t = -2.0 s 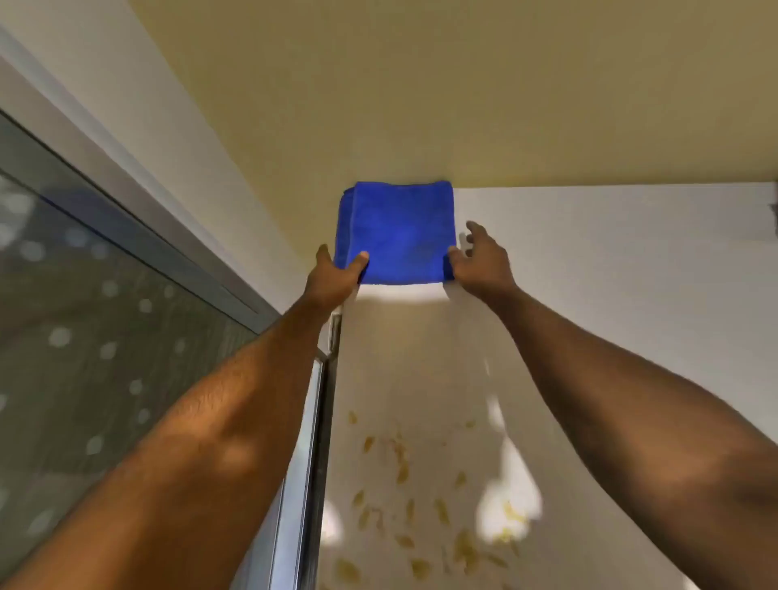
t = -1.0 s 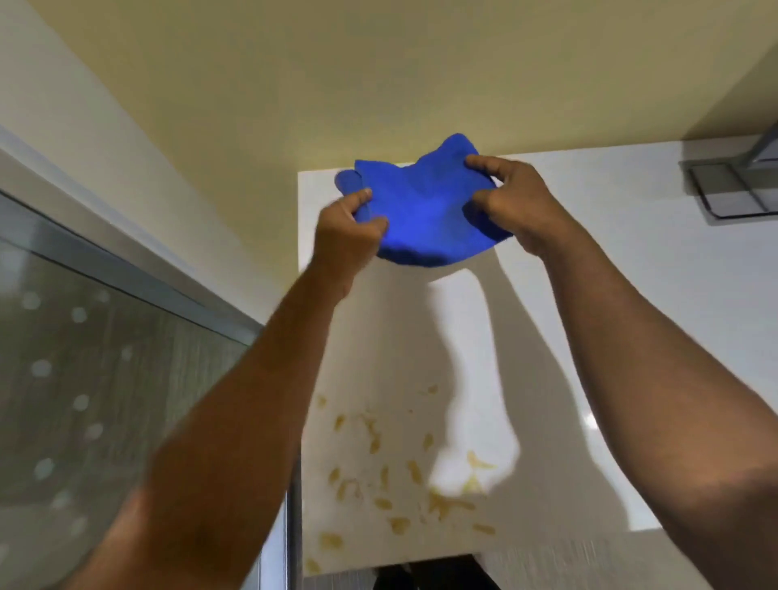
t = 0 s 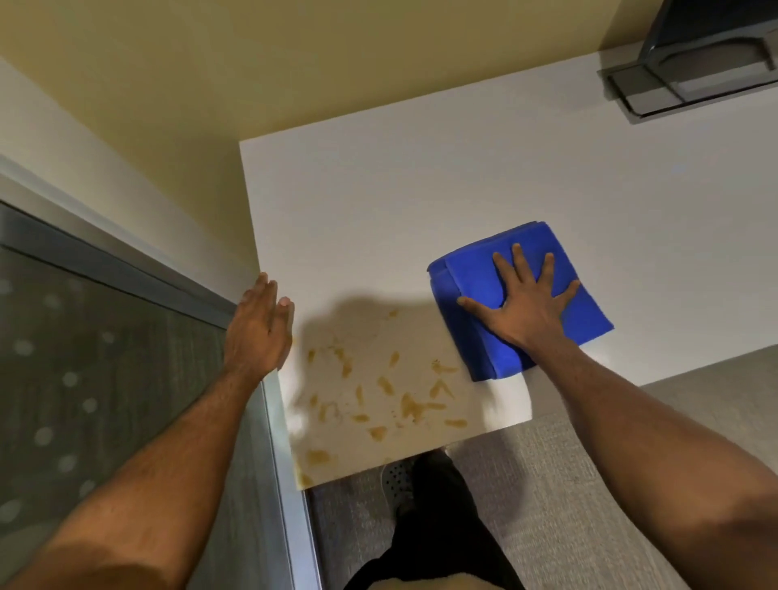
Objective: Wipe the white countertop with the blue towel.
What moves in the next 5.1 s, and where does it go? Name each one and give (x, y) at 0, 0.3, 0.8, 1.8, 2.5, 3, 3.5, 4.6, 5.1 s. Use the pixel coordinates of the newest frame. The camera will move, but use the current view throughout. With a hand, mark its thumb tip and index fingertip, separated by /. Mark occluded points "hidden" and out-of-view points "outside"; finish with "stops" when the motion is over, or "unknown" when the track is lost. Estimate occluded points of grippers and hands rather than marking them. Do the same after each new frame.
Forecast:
blue towel: (517, 299) (518, 293) (502, 273) (551, 293) (441, 334) (425, 340) (389, 340) (383, 374) (374, 376)
left hand: (285, 300)/(273, 286) (287, 264)/(274, 245) (296, 260)/(278, 238) (284, 237)/(255, 210) (302, 262)/(277, 236) (299, 259)/(274, 235) (301, 262)/(278, 235) (288, 261)/(277, 234) (289, 257)/(279, 234)
right hand: (463, 300)/(498, 257) (476, 285)/(498, 247) (475, 264)/(491, 232) (527, 278)/(543, 247) (433, 336)/(426, 303) (407, 345)/(399, 309) (381, 352)/(366, 321) (364, 375)/(346, 343) (358, 365)/(342, 336)

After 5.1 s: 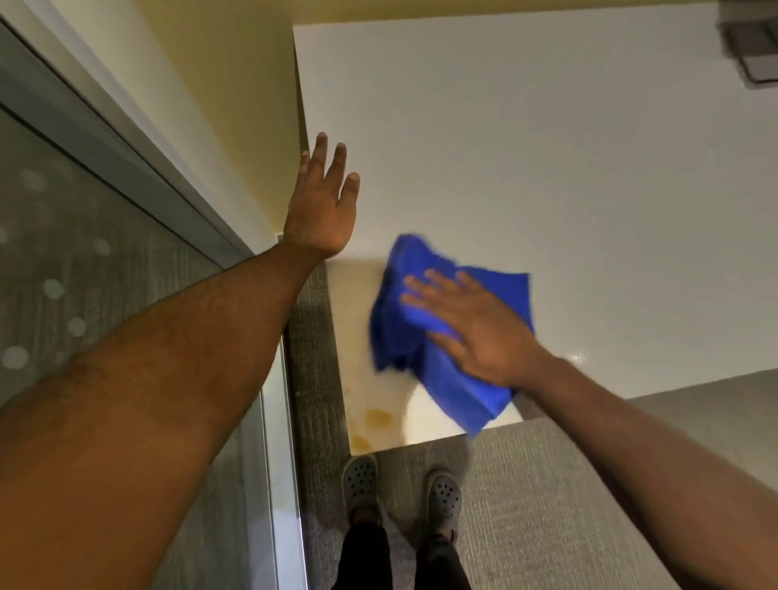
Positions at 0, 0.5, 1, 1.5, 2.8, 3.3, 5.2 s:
blue towel: (449, 330) (447, 327) (502, 345) (547, 343) (539, 351) (366, 329) (540, 385)
left hand: (351, 176)/(339, 147) (362, 178)/(339, 147) (384, 195)/(334, 161) (380, 233)/(339, 193) (353, 221)/(341, 187) (345, 199)/(347, 192) (376, 293)/(344, 252)
right hand: (430, 315)/(412, 279) (432, 323)/(411, 282) (476, 351)/(475, 305) (521, 329)/(539, 290) (490, 348)/(494, 301) (325, 344)/(330, 315) (513, 388)/(542, 380)

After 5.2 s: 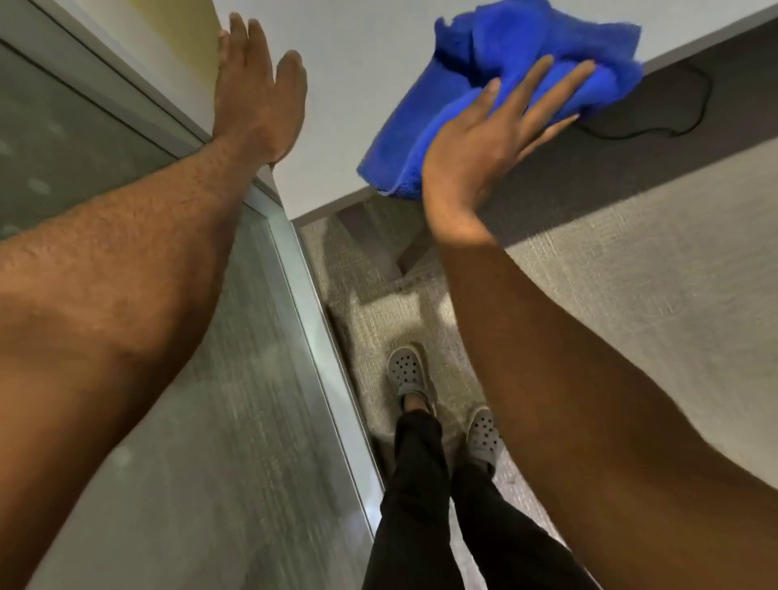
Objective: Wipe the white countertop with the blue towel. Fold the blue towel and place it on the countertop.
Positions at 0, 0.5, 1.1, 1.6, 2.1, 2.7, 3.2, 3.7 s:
blue towel: (496, 91) (472, 103) (446, 116) (590, 14) outside outside outside outside
left hand: (287, 58)/(251, 34) (278, 70)/(252, 50) (286, 57)/(249, 22) (297, 57)/(242, 23) (301, 63)/(245, 20) (308, 61)/(255, 22) outside outside

